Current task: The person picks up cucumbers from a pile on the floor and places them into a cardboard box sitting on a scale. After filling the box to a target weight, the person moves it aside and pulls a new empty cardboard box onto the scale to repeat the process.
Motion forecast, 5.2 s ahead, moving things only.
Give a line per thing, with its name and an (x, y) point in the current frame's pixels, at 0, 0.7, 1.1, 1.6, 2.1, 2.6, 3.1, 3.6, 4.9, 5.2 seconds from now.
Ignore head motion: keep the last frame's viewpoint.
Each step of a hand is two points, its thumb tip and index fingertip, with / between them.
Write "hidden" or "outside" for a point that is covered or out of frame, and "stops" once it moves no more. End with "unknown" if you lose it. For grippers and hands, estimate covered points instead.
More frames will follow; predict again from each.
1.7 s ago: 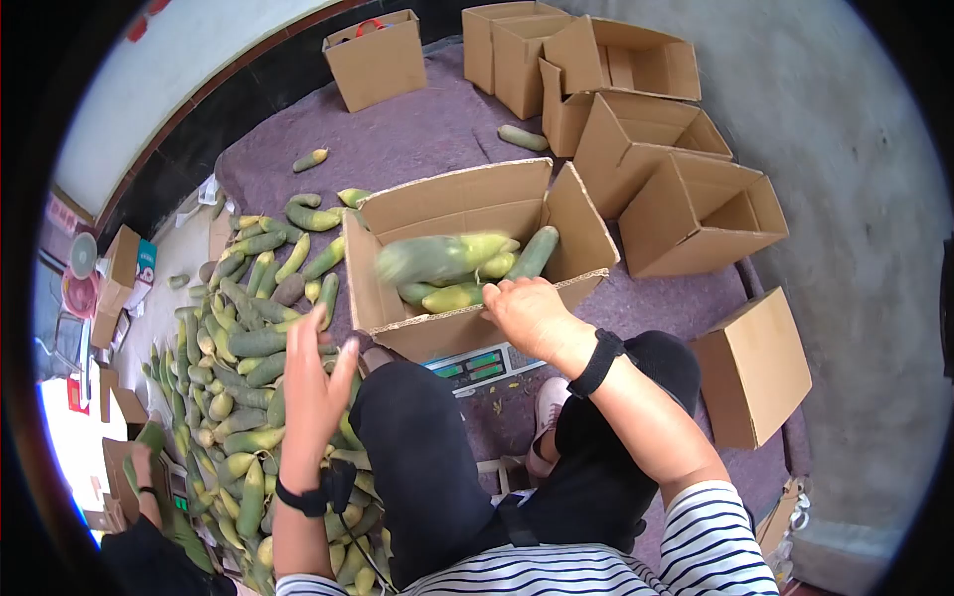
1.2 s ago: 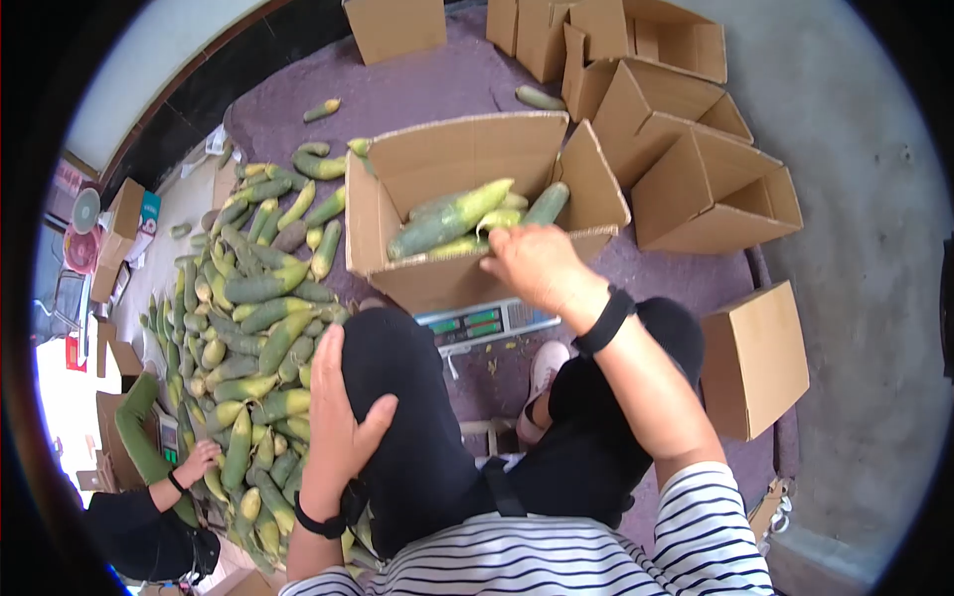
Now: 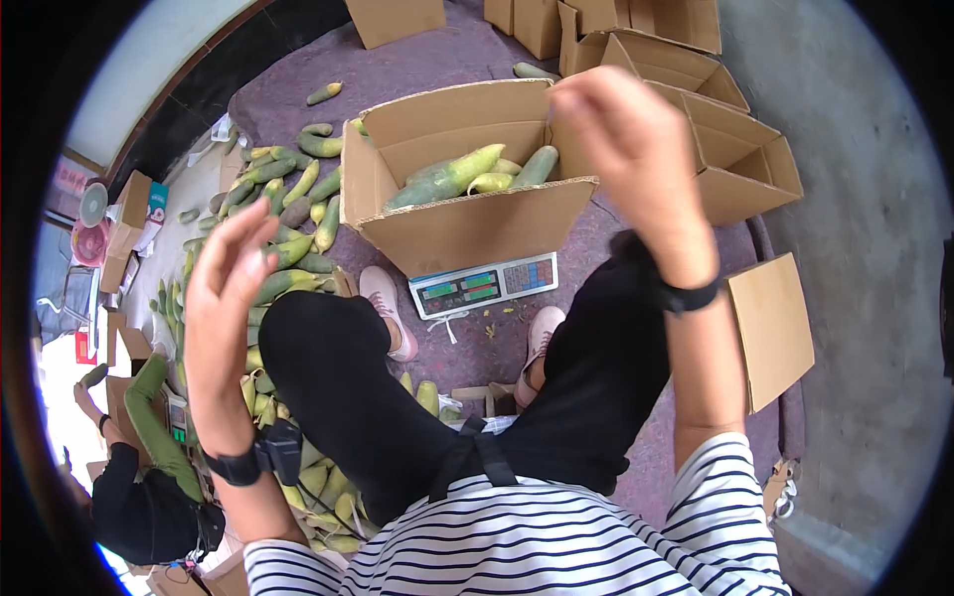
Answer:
open cardboard box: (467, 176) (475, 174) (476, 174) (646, 295) (659, 561) (653, 533) (653, 533) (653, 533) hidden hidden
open cardboard box: (766, 331) (766, 331) (766, 331) (766, 331) (766, 331) (766, 331) (755, 314) (728, 359) (460, 159) (461, 159)
left hand: (255, 251)/(261, 208) (359, 185)/(340, 183) (366, 191)/(368, 195) (564, 240)/(559, 235) (716, 514)/(708, 503) (568, 303)/(554, 293) (350, 310)/(334, 276) (359, 316)/(343, 279) (269, 380)/(267, 379) (328, 421)/(322, 422)
right hand: (565, 101)/(574, 100) (638, 156)/(660, 167) (573, 145)/(589, 150) (721, 365)/(717, 373) outside (782, 425)/(776, 433) (771, 356)/(763, 353) (733, 413)/(736, 407) (527, 174)/(516, 142) (408, 237)/(384, 201)

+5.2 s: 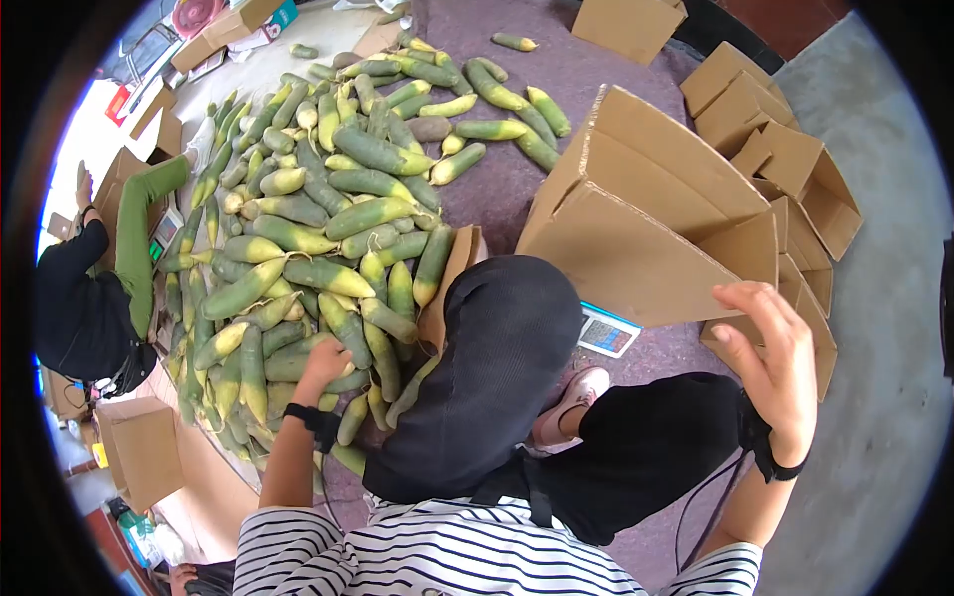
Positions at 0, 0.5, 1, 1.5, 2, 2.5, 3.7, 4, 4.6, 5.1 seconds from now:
green cucumber: (252, 370) (251, 351) (409, 198) (607, 203) (609, 229) (611, 250) stops
green cucumber with yellow tip: (432, 264) (432, 264) (432, 264) (432, 264) (432, 264) (433, 259) (515, 136) (569, 220) stops
left hand: (350, 354)/(339, 350) (263, 371)/(235, 363) (421, 241)/(400, 199) (624, 226)/(644, 191) (562, 174)/(563, 166) (432, 276)/(420, 259) (560, 174)/(518, 98) (539, 184)/(533, 178) (411, 332)/(422, 309) (382, 318)/(383, 306)
right hand: (721, 336)/(726, 297) (696, 276)/(702, 249) (688, 286)/(698, 285) (686, 295)/(697, 295) (684, 296)/(695, 296) (675, 291)/(692, 288) (676, 293)/(693, 293) (678, 299)/(696, 300) (679, 288)/(696, 284) (679, 291)/(700, 290)

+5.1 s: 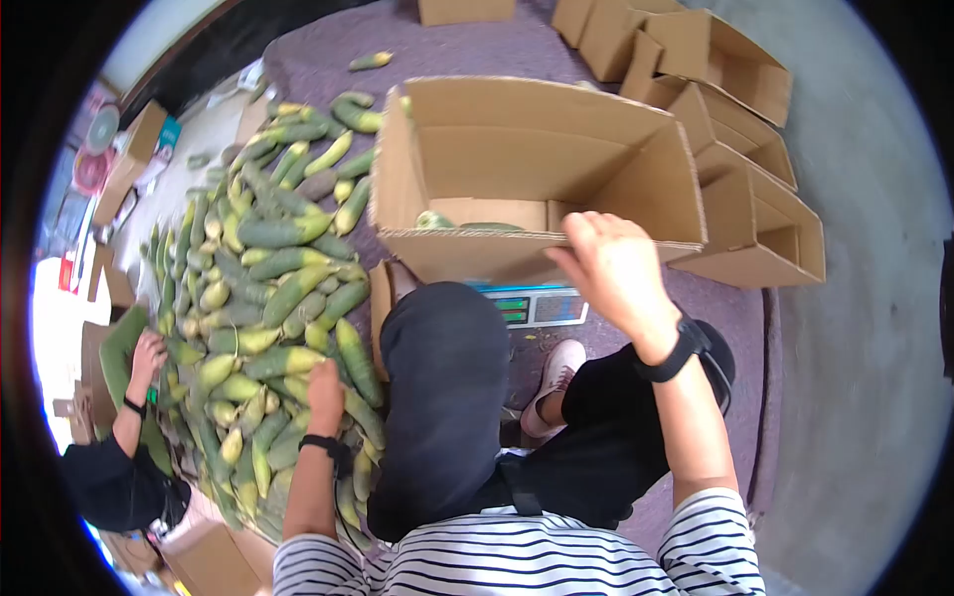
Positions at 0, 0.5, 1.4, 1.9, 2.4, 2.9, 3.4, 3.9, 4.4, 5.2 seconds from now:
pale green cucumber: (320, 390) (271, 210) hidden hidden hidden hidden hidden hidden hidden hidden
green-yellow cucumber: hidden (349, 421) (313, 399) (304, 382) (431, 340) (581, 166) hidden hidden hidden hidden
curved pale green cucumber: hidden hidden hidden hidden hidden hidden (348, 400) (319, 333) (508, 293) hidden
left hand: (337, 380)/(333, 370) (239, 278)/(205, 240) (317, 419)/(301, 410) (325, 389)/(303, 383) (426, 370)/(405, 317) (332, 405)/(320, 399) (369, 411)/(357, 412) (333, 375)/(307, 341) (431, 333)/(426, 272) (344, 457)/(336, 447)
right hand: (557, 254)/(581, 243) (560, 256)/(582, 247) (547, 251)/(551, 211) (522, 244)/(519, 195) (433, 423)/(388, 305) (582, 167)/(600, 139) (507, 246)/(524, 215) (510, 253)/(529, 210) (511, 369)/(505, 253) (527, 235)/(549, 211)

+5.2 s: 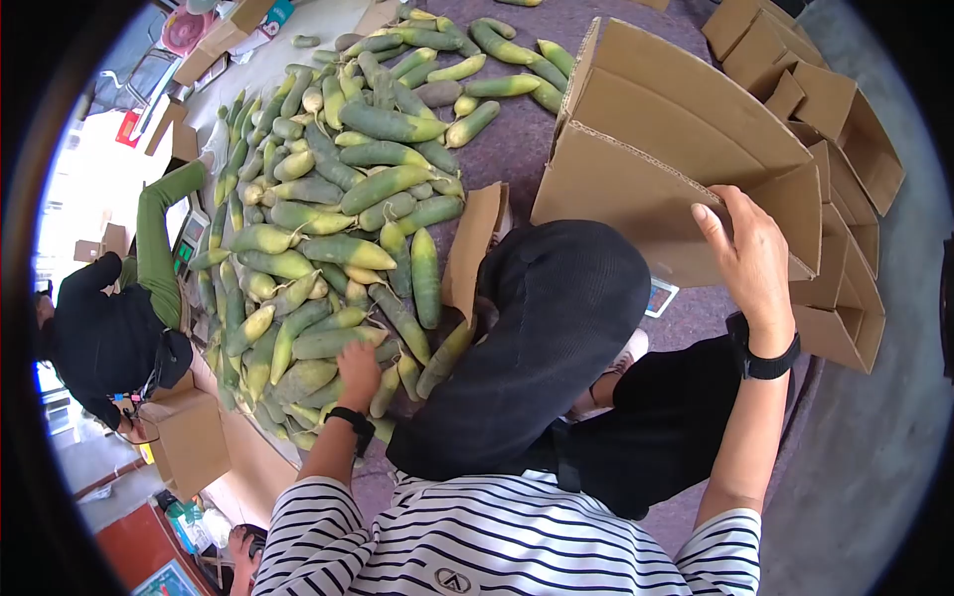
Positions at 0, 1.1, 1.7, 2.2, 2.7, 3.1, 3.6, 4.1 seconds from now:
green cucumber with long root: (334, 343) (385, 220) hidden hidden hidden hidden hidden hidden
green-yellow cucumber: (346, 252) (346, 252) (346, 252) (346, 252) (346, 252) (347, 254) (386, 263) (618, 340)
left hand: (378, 368)/(372, 355) (384, 275)/(343, 219) (508, 246)/(484, 187) (405, 326)/(394, 309) (355, 272)/(346, 251) (354, 252)/(352, 240) (398, 283)/(372, 253) (589, 313)/(612, 187)
right hand: (699, 208)/(719, 196) (670, 245)/(707, 185) (871, 264)/(907, 214) (734, 176)/(745, 160) (670, 225)/(694, 183) (667, 228)/(690, 184) (668, 229)/(695, 185) (565, 355)/(655, 265)

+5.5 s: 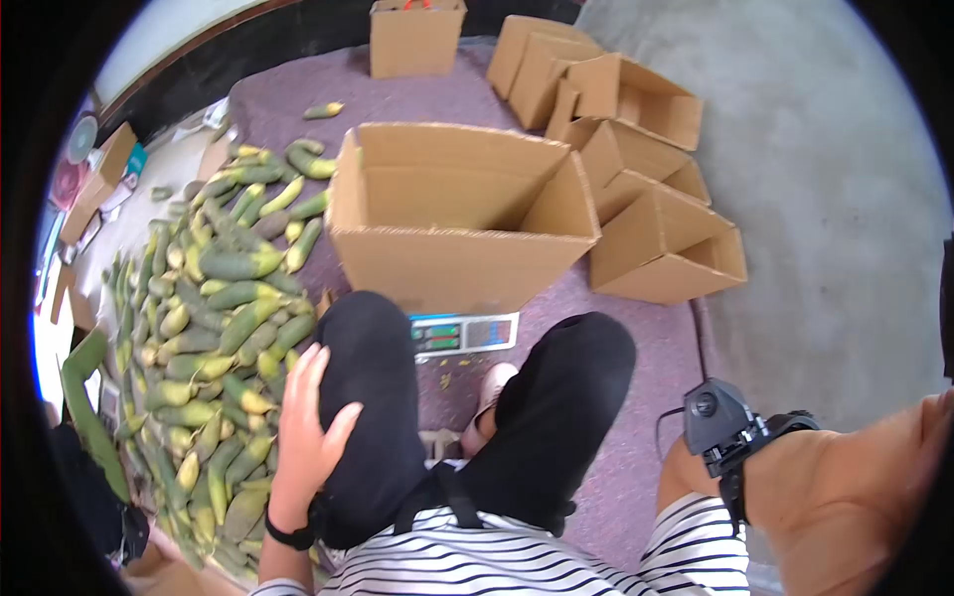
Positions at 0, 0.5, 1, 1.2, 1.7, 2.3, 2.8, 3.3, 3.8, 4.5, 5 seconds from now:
left hand: (351, 409)/(321, 353) (351, 427)/(323, 379) (349, 427)/(322, 379) (351, 423)/(324, 378) (355, 422)/(319, 372) (330, 401)/(298, 357) (307, 432)/(277, 397) unknown

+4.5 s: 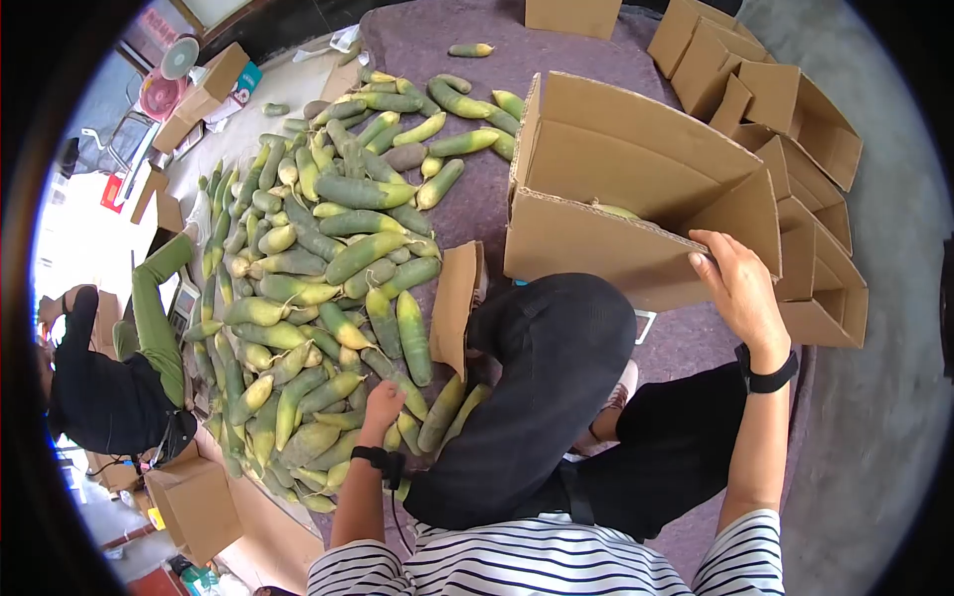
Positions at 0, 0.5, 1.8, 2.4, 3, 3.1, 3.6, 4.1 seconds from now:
bright green cucumber: (413, 337) (411, 327) (637, 190) stops
thick pale green cucumber: (309, 444) (309, 444) (309, 444) (308, 443) (338, 353) (342, 293) (549, 191) (549, 191)
left hand: (406, 390)/(396, 384) (431, 356)/(406, 353) (431, 388)/(422, 366) (319, 439)/(313, 422) (340, 373)/(304, 342) (345, 331)/(300, 293) (488, 266)/(471, 228) (434, 428)/(425, 415)
right hand: (700, 257)/(704, 235) (687, 254)/(696, 230) (695, 275)/(709, 267) (682, 274)/(701, 255) (681, 274)/(704, 262) (681, 276)/(705, 263) (689, 278)/(711, 263) (680, 281)/(702, 262)

